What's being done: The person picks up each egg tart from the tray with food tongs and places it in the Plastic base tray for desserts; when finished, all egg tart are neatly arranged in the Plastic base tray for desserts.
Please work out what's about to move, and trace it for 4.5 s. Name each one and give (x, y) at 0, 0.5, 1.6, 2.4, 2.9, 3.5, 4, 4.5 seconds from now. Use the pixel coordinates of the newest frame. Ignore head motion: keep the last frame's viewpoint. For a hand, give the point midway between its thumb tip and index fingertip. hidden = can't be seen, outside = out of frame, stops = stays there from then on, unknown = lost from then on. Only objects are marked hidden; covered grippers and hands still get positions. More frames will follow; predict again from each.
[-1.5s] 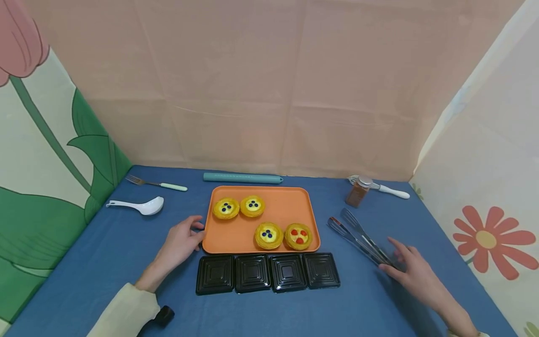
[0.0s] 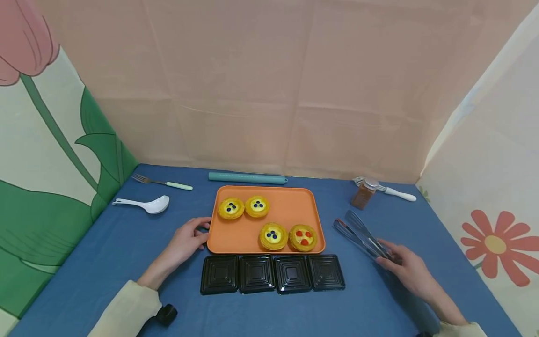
metal food tongs: (366, 241) (367, 240) (349, 255) (345, 254) (346, 254) (359, 267) (372, 290) (374, 295)
egg tart with strawberries: (303, 238) (303, 238) (303, 238) (303, 238) (302, 238) (312, 242) (323, 259) (325, 265)
right hand: (371, 249) (373, 250) (353, 260) (350, 260) (351, 261) (365, 274) (379, 299) (381, 305)

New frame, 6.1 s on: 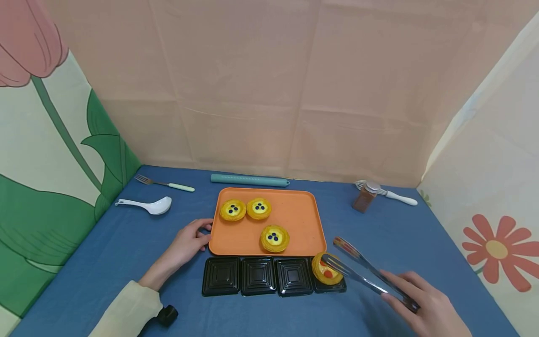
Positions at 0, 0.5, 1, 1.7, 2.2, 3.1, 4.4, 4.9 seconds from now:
metal food tongs: (371, 276) (341, 259) (324, 253) (314, 250) (312, 248) (318, 251) (344, 291) (343, 294)
egg tart with blueberries: (275, 239) (275, 239) (275, 239) (275, 239) (273, 236) (277, 237) (294, 268) (293, 271)
right hand: (375, 286) (346, 267) (331, 261) (322, 258) (320, 256) (327, 260) (349, 300) (348, 302)

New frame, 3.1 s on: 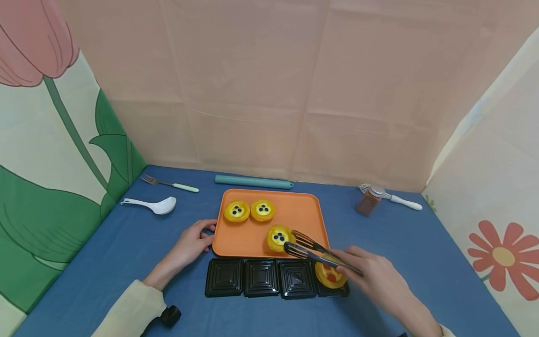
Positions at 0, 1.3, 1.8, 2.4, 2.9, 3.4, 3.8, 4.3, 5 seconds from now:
metal food tongs: (322, 254) (348, 295) (346, 298) (349, 297) (350, 281) (339, 257) (323, 242) (309, 231) (302, 224)
egg tart with blueberries: (280, 239) (297, 271) (296, 274) stops
right hand: (330, 263) (353, 303) (351, 306) (355, 304) (355, 290) (344, 266) (331, 251) (317, 239) (308, 229)

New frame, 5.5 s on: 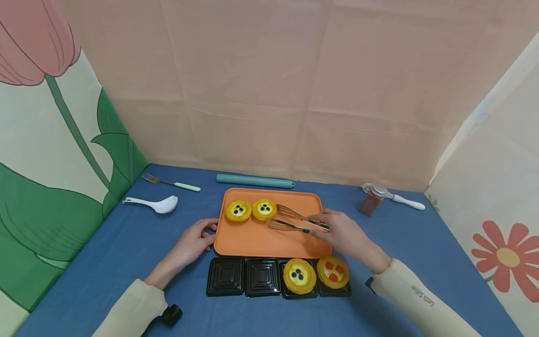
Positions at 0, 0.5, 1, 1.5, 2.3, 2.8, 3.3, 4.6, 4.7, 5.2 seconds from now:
metal food tongs: (299, 222) (298, 221) (299, 222) (301, 225) (311, 238) (315, 244) (313, 268) (308, 283) stops
egg tart with blueberries: (264, 210) (264, 210) (265, 211) (267, 215) (272, 225) (273, 228) (265, 250) (259, 269) (259, 269) (263, 272)
right hand: (305, 226) (304, 226) (305, 228) (309, 232) (319, 245) (324, 251) (324, 276) (318, 291) stops

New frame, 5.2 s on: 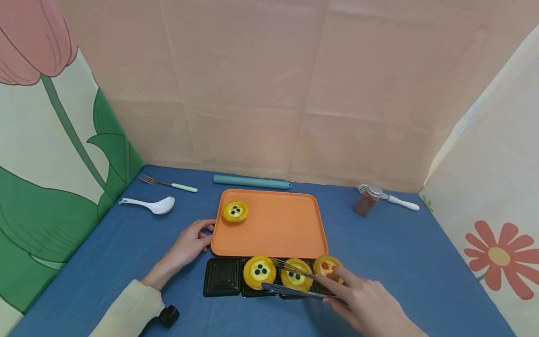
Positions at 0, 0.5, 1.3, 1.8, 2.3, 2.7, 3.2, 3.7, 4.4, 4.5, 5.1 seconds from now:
metal food tongs: (307, 284) (307, 276) (298, 253) (288, 238) (280, 228) (276, 226) (272, 220) (268, 218) (269, 218) (269, 219) (271, 229)
right hand: (315, 291) (317, 285) (307, 263) (296, 245) (288, 233) (283, 230) (278, 225) (276, 221) (276, 223) (276, 223) (281, 234)

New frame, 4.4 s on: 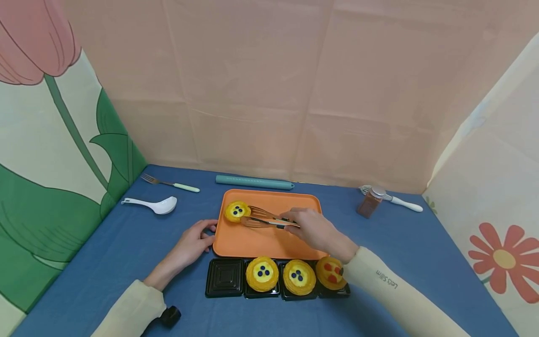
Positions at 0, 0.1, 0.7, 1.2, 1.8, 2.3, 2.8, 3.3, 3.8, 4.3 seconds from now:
metal food tongs: (271, 219) (272, 219) (274, 229) (274, 255) (267, 273) (265, 276) (273, 274) (292, 258) (342, 253) (372, 248)
egg tart with blueberries: (237, 212) (238, 212) (233, 219) (229, 247) (220, 268) (220, 273) stops
right hand: (278, 224) (279, 224) (283, 235) (285, 260) (280, 277) (278, 279) (282, 278) (303, 268) (348, 262) (376, 258)

